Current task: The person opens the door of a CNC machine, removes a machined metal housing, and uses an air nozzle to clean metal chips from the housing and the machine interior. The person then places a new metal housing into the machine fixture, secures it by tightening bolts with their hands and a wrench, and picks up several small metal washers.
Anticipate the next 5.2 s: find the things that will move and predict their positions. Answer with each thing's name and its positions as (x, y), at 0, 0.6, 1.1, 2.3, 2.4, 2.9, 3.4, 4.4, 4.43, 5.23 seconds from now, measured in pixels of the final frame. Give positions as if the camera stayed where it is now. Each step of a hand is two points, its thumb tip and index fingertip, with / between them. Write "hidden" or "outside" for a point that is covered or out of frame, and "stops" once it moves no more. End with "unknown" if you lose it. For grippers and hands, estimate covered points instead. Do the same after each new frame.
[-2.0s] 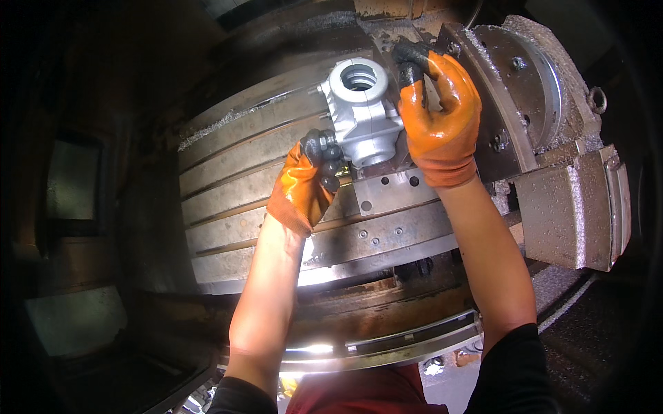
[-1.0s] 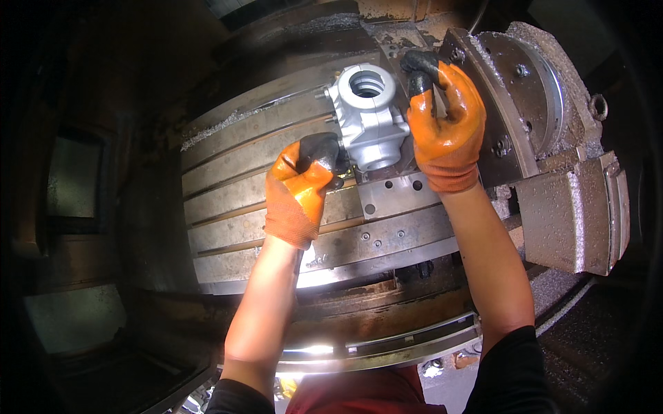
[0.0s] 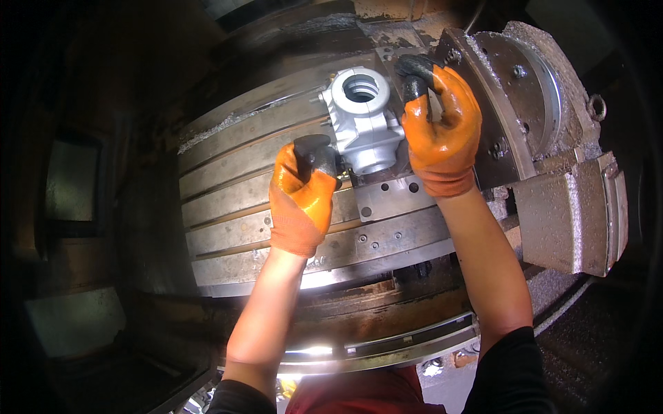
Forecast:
left hand: (329, 157)/(328, 145) (327, 159)/(323, 135) (323, 150)/(312, 126) (316, 150)/(304, 128) (317, 148)/(307, 127) (314, 145)/(311, 134) (331, 154)/(315, 124) (319, 167)/(297, 136) (322, 166)/(300, 136) (326, 162)/(320, 158)
right hand: (408, 103)/(427, 73) (410, 102)/(426, 72) (413, 101)/(424, 75) (409, 102)/(429, 75) (409, 101)/(429, 75) (408, 103)/(427, 73) (409, 104)/(430, 75) (411, 106)/(430, 76) (411, 105)/(430, 76) (413, 89)/(425, 66)

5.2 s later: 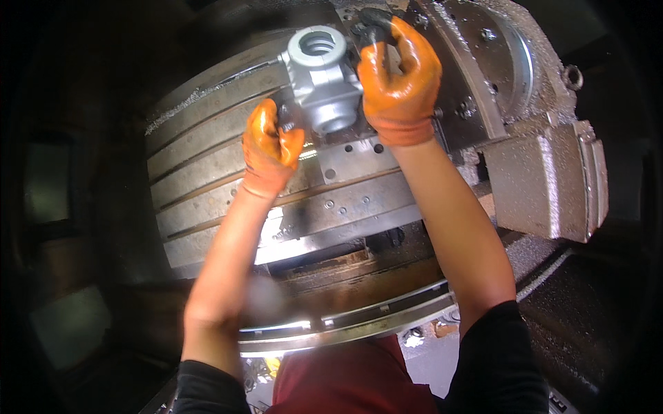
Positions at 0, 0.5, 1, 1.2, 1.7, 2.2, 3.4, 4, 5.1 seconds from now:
small steel nut: (366, 199) (366, 199) (376, 221) (337, 243) (313, 248) (282, 253) hidden hidden (283, 87)
left hand: (288, 123)/(282, 120) (291, 107)/(286, 95) (335, 229)/(338, 220) (337, 245)/(343, 232) (300, 231)/(312, 223) (292, 237)/(304, 230) (283, 87)/(284, 86) (285, 84)/(289, 87) (275, 83)/(284, 87)
right hand: (373, 45)/(385, 24) (369, 226)/(380, 202) (375, 225)/(378, 217) (344, 238)/(349, 232) (324, 242)/(325, 237) (303, 246)/(302, 222) (339, 52)/(360, 15) (342, 52)/(361, 22) (346, 52)/(362, 29)

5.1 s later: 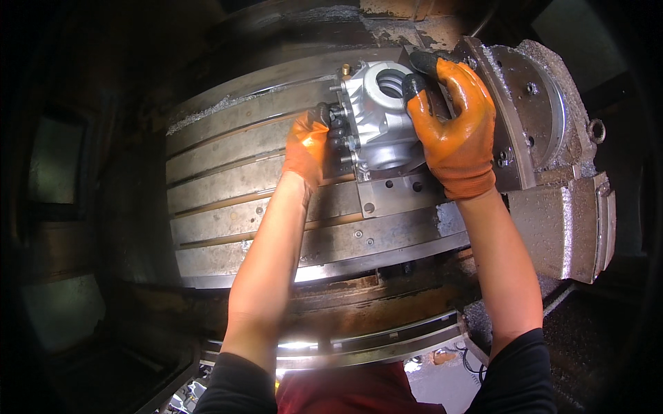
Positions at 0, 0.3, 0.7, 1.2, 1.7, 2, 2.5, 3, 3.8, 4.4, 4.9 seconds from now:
small steel nut: (370, 241) (370, 241) (370, 241) (370, 241) (370, 241) (370, 241) (370, 241) (370, 241) (366, 269) (314, 141) (327, 95)
left hand: (320, 106)/(328, 112) (328, 105)/(335, 109) (322, 116)/(323, 114) (326, 119)/(326, 110) (320, 137)/(311, 113) (324, 125)/(310, 107) (340, 115)/(340, 119) (315, 135)/(302, 120) (350, 266)/(362, 259) (305, 151)/(307, 133) (321, 97)/(322, 87)
right hand: (413, 93)/(431, 72) (414, 95)/(430, 76) (418, 94)/(433, 81) (417, 93)/(433, 78) (417, 92)/(432, 79) (420, 90)/(431, 79) (424, 90)/(436, 78) (449, 149)/(473, 117) (362, 268)/(366, 259) (453, 142)/(462, 102) (410, 91)/(430, 63)

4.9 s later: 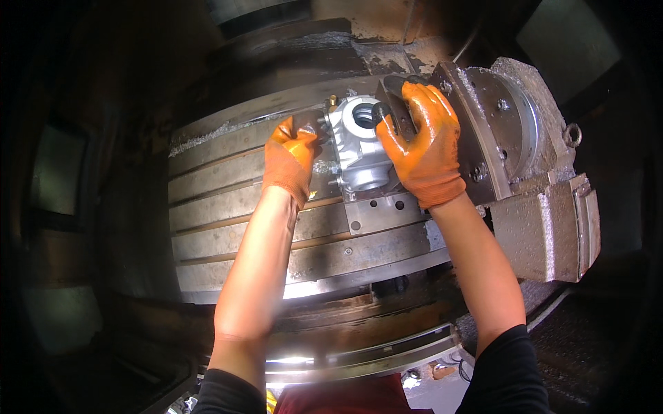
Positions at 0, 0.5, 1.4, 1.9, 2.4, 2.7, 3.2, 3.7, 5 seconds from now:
small steel nut: (348, 250) (348, 250) (348, 250) (348, 250) (348, 250) (348, 250) (348, 250) (348, 250) (349, 282)
left hand: (311, 127)/(312, 117) (311, 132)/(314, 116) (312, 129)/(313, 113) (319, 126)/(315, 105) (315, 116)/(303, 92) (318, 125)/(304, 89) (311, 130)/(299, 107) (317, 123)/(319, 119) (334, 291)/(341, 282)
right hand: (385, 120)/(402, 93) (385, 119)/(402, 96) (392, 118)/(404, 97) (389, 120)/(404, 101) (390, 118)/(402, 101) (391, 118)/(402, 101) (394, 117)/(404, 104) (396, 116)/(405, 102) (349, 284)/(350, 276)

